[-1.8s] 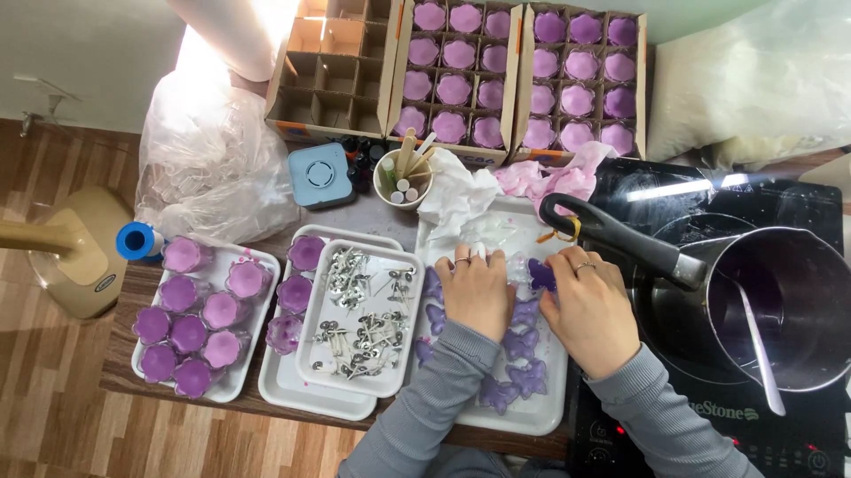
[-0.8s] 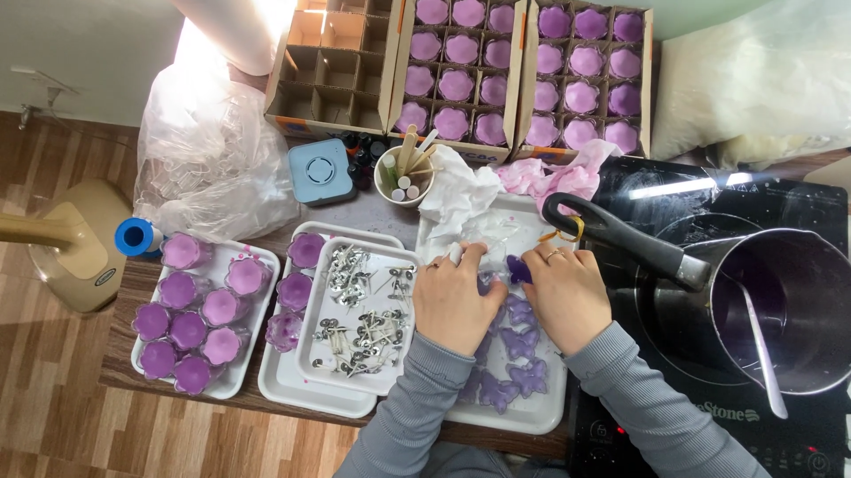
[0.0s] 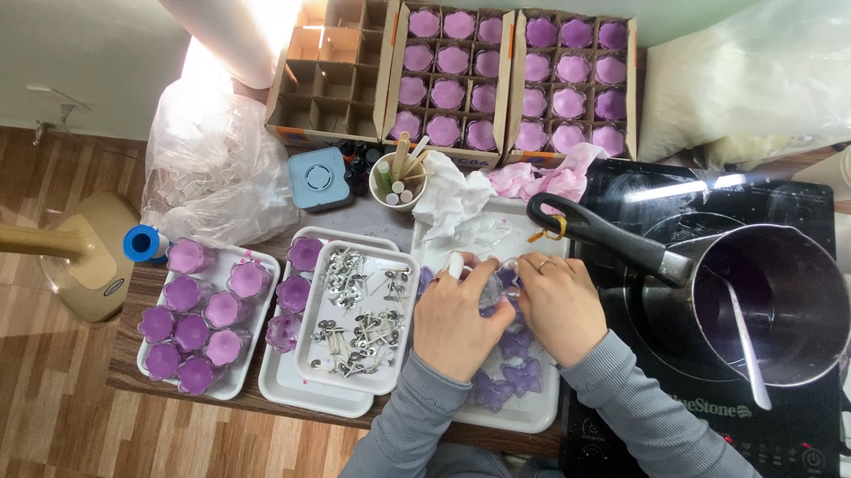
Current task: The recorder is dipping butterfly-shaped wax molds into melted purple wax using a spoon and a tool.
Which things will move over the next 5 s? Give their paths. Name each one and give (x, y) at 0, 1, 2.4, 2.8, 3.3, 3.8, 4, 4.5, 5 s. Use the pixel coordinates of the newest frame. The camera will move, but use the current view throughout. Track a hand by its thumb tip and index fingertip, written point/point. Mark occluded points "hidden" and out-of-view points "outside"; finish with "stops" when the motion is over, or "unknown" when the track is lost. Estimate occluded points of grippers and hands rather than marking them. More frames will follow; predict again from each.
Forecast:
clear butterfly-shaped mold: (491, 288) (627, 351) (772, 385) (767, 382) (768, 384) (748, 375) (729, 367) (754, 364) (729, 348)
long-handled metal spoon: (742, 332) (742, 332) (742, 332) (742, 332) (742, 332) (742, 332) (742, 332) (770, 330) (822, 338)
left hand: (507, 302)/(494, 262) (630, 380)/(613, 308) (768, 425)/(761, 347) (761, 418)/(759, 344) (765, 422)/(760, 347) (746, 410)/(733, 334) (735, 402)/(723, 330) (748, 403)/(740, 325) (722, 382)/(720, 315)
right hand: (521, 289)/(521, 265) (632, 378)/(650, 313) (803, 452)/outside (800, 453)/outside (796, 457)/(835, 377) (763, 440)/(793, 391) (736, 424)/(756, 385) (795, 383)/(804, 365) outside

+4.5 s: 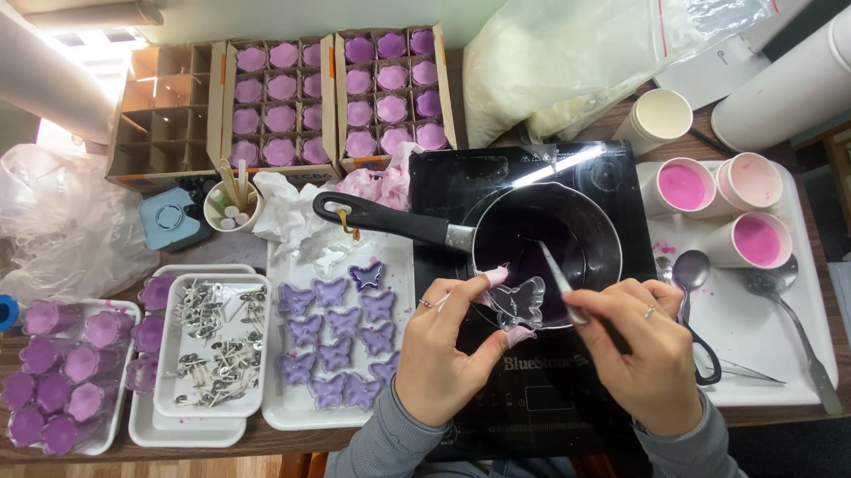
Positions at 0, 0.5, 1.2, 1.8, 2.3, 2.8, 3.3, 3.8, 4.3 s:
clear butterfly-shaped mold: (517, 303) (499, 293) (487, 284) (484, 278) (509, 275) (517, 273) (504, 277) (483, 275) (481, 272)
long-handled metal spoon: (556, 272) (607, 271) (581, 288) (614, 269) (657, 264) (655, 304) (663, 259) (595, 261) (585, 276)
left hand: (522, 338)/(498, 270) (504, 325)/(482, 265) (491, 312)/(461, 253) (490, 305)/(461, 249) (517, 304)/(488, 246) (521, 304)/(495, 246) (509, 310)/(481, 254) (486, 305)/(461, 249) (483, 301)/(455, 250)
right hand: (572, 313)/(572, 296) (643, 279)/(647, 266) (644, 286)/(626, 278) (703, 280)/(681, 275) (773, 290)/(751, 287) (789, 314)/(758, 317) (782, 296)/(756, 287) (655, 266)/(640, 264) (667, 273)/(647, 272)

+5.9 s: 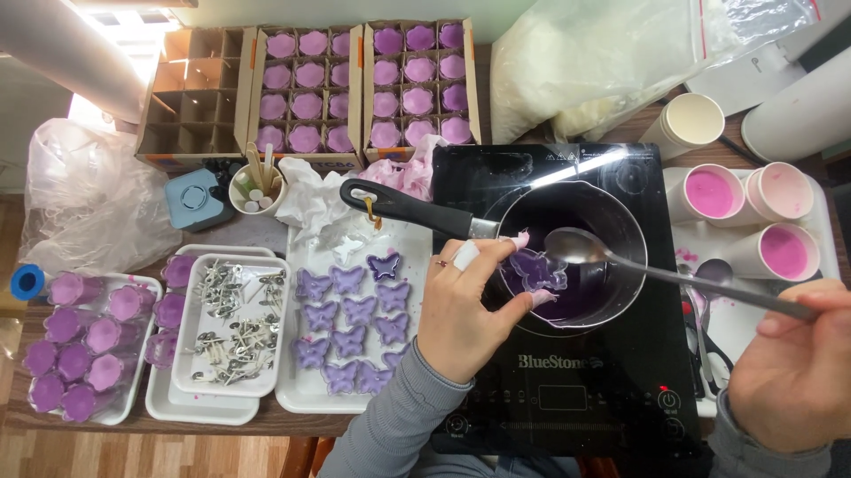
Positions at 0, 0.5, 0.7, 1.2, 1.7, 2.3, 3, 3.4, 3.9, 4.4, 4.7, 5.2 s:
clear butterfly-shaped mold: (537, 271) (531, 267) (528, 264) (526, 267) (527, 272) (538, 270) (513, 262) (504, 262) (507, 261) (532, 264) stops
long-handled metal spoon: hidden (645, 258) (628, 261) (609, 282) (645, 256) (662, 274) (661, 245) (606, 259) (610, 266) (675, 238) (668, 259) (674, 282)
left hand: (546, 300)/(522, 241) (536, 298)/(512, 240) (534, 294)/(509, 237) (531, 299)/(509, 240) (530, 302)/(509, 247) (544, 299)/(524, 242) (519, 296)/(494, 239) (510, 297)/(484, 238) (512, 292)/(486, 237) (537, 295)/(516, 238) (549, 292)/(526, 236) (544, 293)/(523, 235)

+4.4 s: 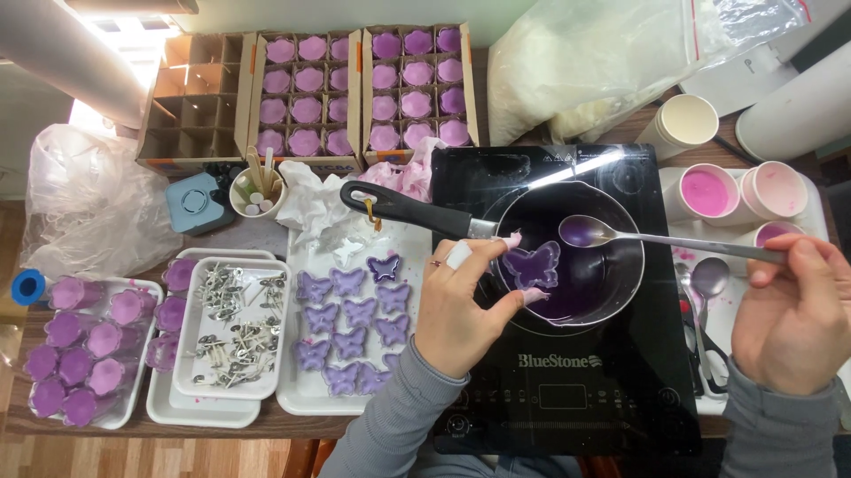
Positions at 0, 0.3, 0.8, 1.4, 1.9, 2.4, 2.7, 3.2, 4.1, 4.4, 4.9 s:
clear butterfly-shaped mold: (531, 266) (541, 267) (535, 267) (521, 257) (515, 257) (520, 260) (532, 261) (534, 264) (521, 258) stops
long-handled metal spoon: (672, 240) (665, 261) (671, 283) (617, 247) (599, 276) (648, 240) (671, 242) (656, 288) (614, 253) (600, 283) (638, 245)
left hand: (536, 297)/(515, 241) (547, 294)/(525, 238) (543, 295)/(521, 238) (525, 289)/(500, 236) (518, 288)/(497, 232) (524, 292)/(501, 238) (538, 292)/(516, 235) (539, 293)/(519, 236) (526, 290)/(501, 236) stops
right hand: (803, 254)/(777, 261) (797, 274)/(772, 280) (838, 314)/(791, 312) (692, 251)/(675, 253) (681, 264)/(660, 266) (767, 251)/(743, 256) (801, 251)/(773, 262) (815, 306)/(776, 300) (682, 255)/(667, 254) (672, 265)/(654, 263) (751, 253)/(732, 258)

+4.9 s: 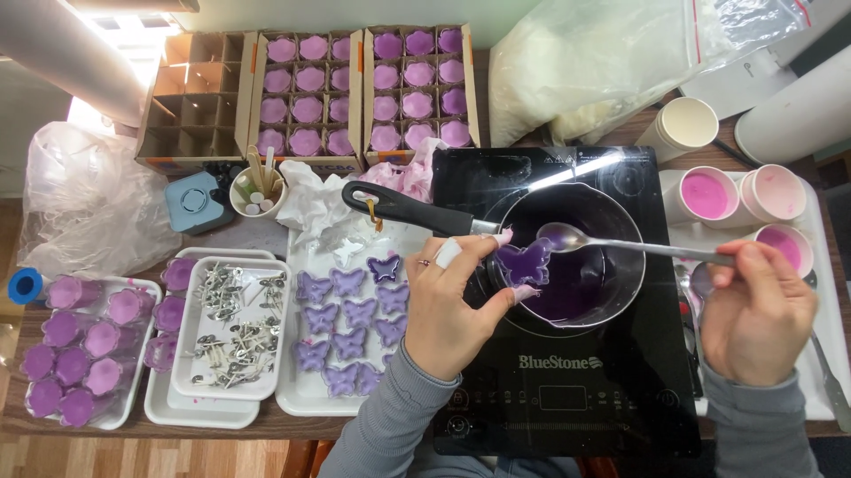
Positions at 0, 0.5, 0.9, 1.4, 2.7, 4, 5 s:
clear butterfly-shaped mold: (524, 263) (542, 264) (540, 264) (530, 262) (532, 268) (538, 265) (531, 262)
long-handled metal spoon: (638, 247) (664, 256) (660, 289) (672, 250) (659, 242) (687, 257) (632, 260)
left hand: (527, 295)/(506, 238) (548, 293)/(528, 237) (544, 292)/(524, 236) (533, 293)/(513, 237) (536, 299)/(516, 243) (542, 296)/(521, 240) (534, 294)/(512, 238)
right hand: (751, 256)/(732, 261) (792, 263)/(764, 273) (806, 309)/(778, 308) (798, 276)/(775, 276) (770, 257)/(750, 262) (829, 298)/(798, 296) (727, 257)/(708, 260)

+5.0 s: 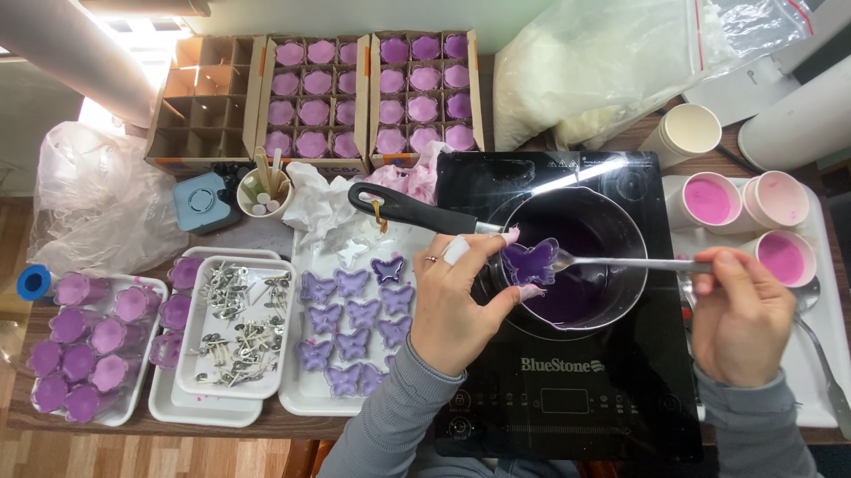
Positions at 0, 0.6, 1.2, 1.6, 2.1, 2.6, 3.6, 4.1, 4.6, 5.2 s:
clear butterfly-shaped mold: (531, 263) (543, 267) (538, 267) (532, 267) (534, 274) (521, 285) (413, 301) (356, 294) (363, 264) (391, 224)
long-handled metal spoon: (632, 263) (670, 257) (674, 301) (655, 269) (588, 283) (579, 286) (578, 279) stops
left hand: (533, 295)/(512, 239) (549, 296)/(528, 240) (544, 295)/(524, 238) (537, 300)/(517, 243) (537, 305)/(513, 249) (523, 318)/(501, 260) (414, 331)/(396, 274) (356, 319)/(342, 269) (353, 292)/(345, 245) (357, 264)/(355, 232)
right hand: (726, 260)/(707, 263) (808, 258)/(782, 269) (811, 342)/(799, 331) (748, 290)/(729, 293) (591, 328)/(605, 317) (577, 334)/(588, 331) (426, 332)/(425, 278) (370, 320)/(367, 274) (372, 289)/(375, 251) (391, 246)/(408, 217)

